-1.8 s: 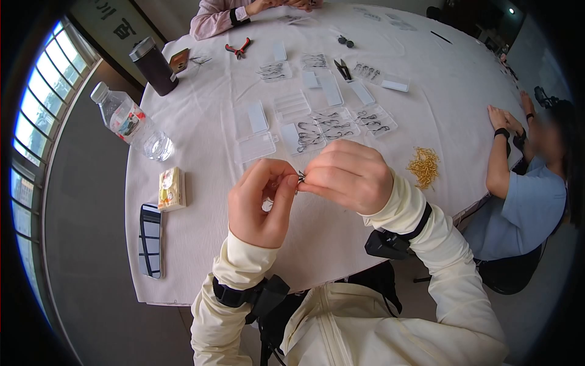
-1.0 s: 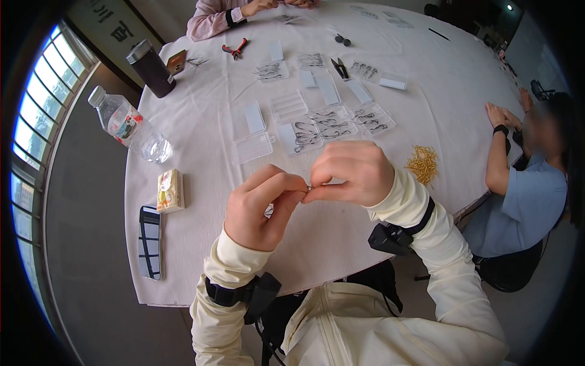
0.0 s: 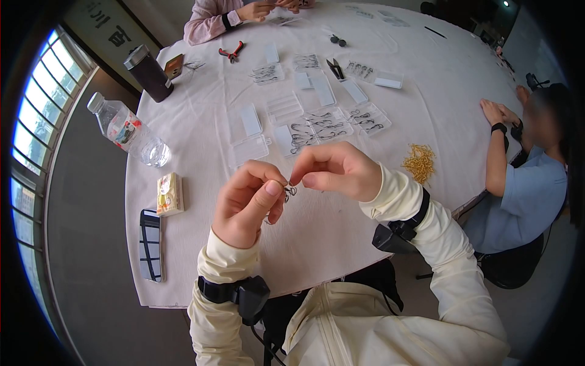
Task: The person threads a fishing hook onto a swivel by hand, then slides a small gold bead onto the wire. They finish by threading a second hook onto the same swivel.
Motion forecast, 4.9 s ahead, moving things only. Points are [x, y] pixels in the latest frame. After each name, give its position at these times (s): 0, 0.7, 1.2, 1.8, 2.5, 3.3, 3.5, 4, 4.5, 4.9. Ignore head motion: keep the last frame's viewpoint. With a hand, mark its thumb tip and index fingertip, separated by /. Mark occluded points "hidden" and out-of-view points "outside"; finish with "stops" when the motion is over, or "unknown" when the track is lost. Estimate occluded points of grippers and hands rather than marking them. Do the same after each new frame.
double fishing hook rig with gold swivel: [290, 189] [291, 172] [291, 171] [298, 173] [292, 176] [295, 170] stops
left hand: [276, 183]/[280, 185] [273, 176]/[275, 175] [271, 172]/[273, 174] [286, 181]/[291, 177] [282, 180]/[283, 180] stops
right hand: [307, 183]/[293, 180] [307, 162]/[303, 165] [314, 160]/[312, 163] [314, 166]/[313, 166] [304, 164]/[295, 185] [308, 158]/[309, 160] [307, 162]/[312, 162] [308, 164]/[313, 163] [308, 163]/[311, 162] [313, 158]/[314, 157]

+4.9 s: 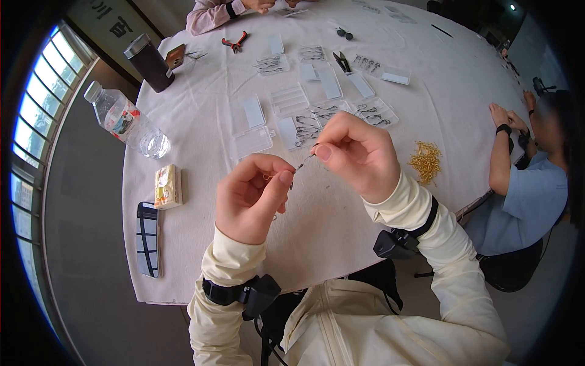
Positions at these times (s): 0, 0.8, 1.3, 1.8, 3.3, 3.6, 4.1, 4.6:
double fishing hook rig with gold swivel: [302, 165] [301, 173] [302, 170] [304, 155] [301, 165] [306, 181] [453, 124] [460, 131]
left hand: [287, 173]/[287, 173] [290, 179]/[298, 170] [288, 176]/[290, 174] [274, 163]/[281, 161] [275, 166]/[279, 163] [287, 173]/[286, 160] [222, 154]/[227, 154] [248, 160]/[249, 159]
right hand: [321, 152]/[322, 151] [316, 159]/[317, 159] [315, 161]/[318, 162] [333, 141]/[336, 142] [319, 165]/[318, 158] [311, 171]/[311, 164] [455, 117]/[456, 114] [457, 127]/[460, 124]

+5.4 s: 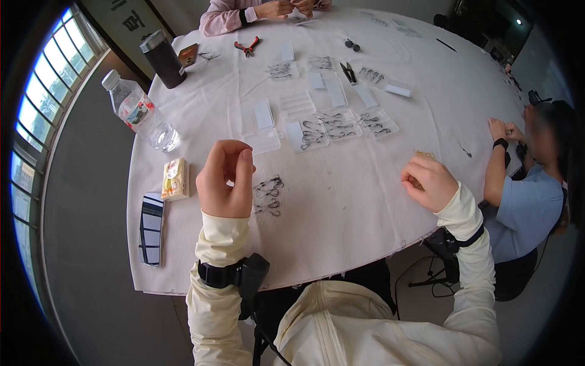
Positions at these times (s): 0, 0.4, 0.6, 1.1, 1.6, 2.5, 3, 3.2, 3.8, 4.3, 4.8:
small gold swivel: hidden [394, 165] [368, 155] [289, 173] [240, 152] [270, 158] [273, 158] [273, 159] hidden hidden [285, 164]
pair of fishing hooks on a cord: [267, 184] [267, 184] [267, 184] [266, 185] [266, 187] [284, 166] [283, 154] [283, 154] [287, 167] [290, 177] [286, 166]
left hand: [245, 154]/[246, 153] [245, 153]/[246, 152] [268, 165]/[269, 162] [289, 183]/[285, 164] [244, 159]/[240, 152] [269, 164]/[265, 157] [274, 167]/[269, 160] [273, 166]/[268, 159] [275, 172]/[277, 166] [284, 173]/[285, 168] [282, 170]/[281, 174]
right hand: [411, 183]/[413, 179] [402, 161]/[406, 157] [376, 156]/[379, 154] [295, 155]/[290, 159] [268, 192]/[266, 186] [292, 161]/[298, 145] [293, 160]/[304, 148] [294, 160]/[303, 149] [291, 165]/[290, 160] [291, 162]/[288, 158] [296, 164]/[294, 159]

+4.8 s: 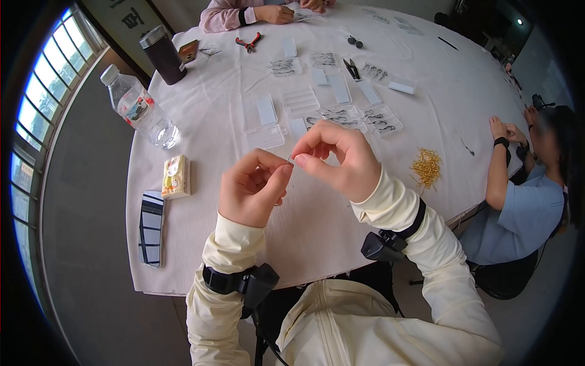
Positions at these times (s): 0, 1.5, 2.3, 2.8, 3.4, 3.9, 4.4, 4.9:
pair of fishing hooks on a cord: [292, 163] hidden hidden [285, 177] [274, 164] [281, 167] [280, 162] [283, 155]
left hand: [288, 167]/[287, 171] [285, 170]/[283, 170] [286, 169]/[283, 171] [284, 162]/[284, 167] [264, 153]/[267, 154] stops
right hand: [303, 160]/[301, 155] [302, 165]/[300, 160] [303, 165]/[306, 160] [297, 162]/[299, 157] [302, 147]/[293, 160] [289, 167]/[282, 166] [284, 173]/[284, 162] [297, 156]/[294, 155]

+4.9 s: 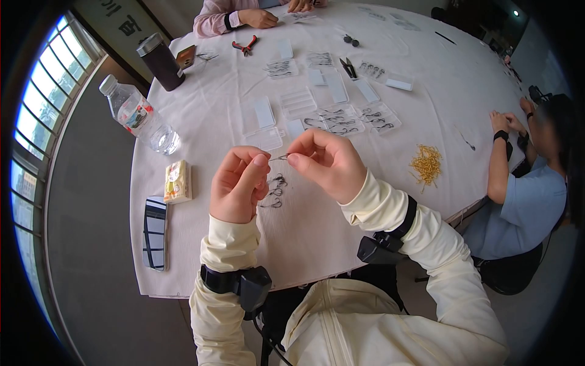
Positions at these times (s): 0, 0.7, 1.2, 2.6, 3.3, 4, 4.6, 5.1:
pair of fishing hooks on a cord: [280, 157] [287, 159] [286, 165] [277, 175] [283, 163] stops
left hand: [259, 158]/[262, 158] [267, 160]/[267, 161] [268, 159]/[269, 160] [256, 156]/[258, 155] [271, 162]/[272, 163] [280, 167]/[280, 168] stops
right hand: [293, 158]/[291, 157] [298, 156]/[298, 152] [295, 165]/[289, 157] [284, 172]/[280, 171] [294, 165]/[297, 159] [296, 155]/[293, 153] [295, 156]/[293, 154] [295, 160]/[300, 155]

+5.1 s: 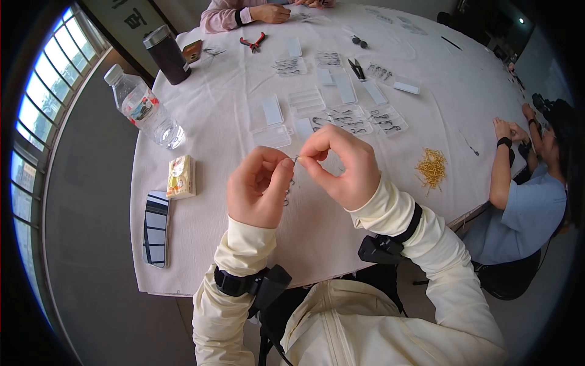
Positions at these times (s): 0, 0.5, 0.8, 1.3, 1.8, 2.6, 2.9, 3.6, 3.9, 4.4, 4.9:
small gold swivel: [298, 157] hidden hidden hidden hidden hidden hidden [285, 164] [282, 160] [278, 155] [283, 155]
pair of fishing hooks on a cord: [295, 161] [295, 162] [295, 163] [298, 162] [300, 159] [290, 175] [289, 168] [298, 165] [299, 169] [289, 179] [291, 160]
left hand: [288, 162]/[287, 165] [286, 161]/[286, 165] [284, 161]/[285, 166] [287, 167]/[288, 167] [292, 167]/[293, 166] [270, 155]/[275, 153] [269, 155]/[277, 156] [275, 158]/[279, 157] [275, 159]/[280, 155] [265, 153]/[270, 150] [274, 154]/[277, 153]
right hand: [307, 158]/[312, 154] [309, 165]/[314, 162] [308, 166]/[315, 162] [311, 165]/[317, 164] [308, 162]/[317, 156] [299, 175]/[294, 162] [298, 175]/[296, 161] [306, 160]/[304, 159] [303, 166]/[300, 172] [298, 165]/[288, 158] [296, 168]/[291, 155]

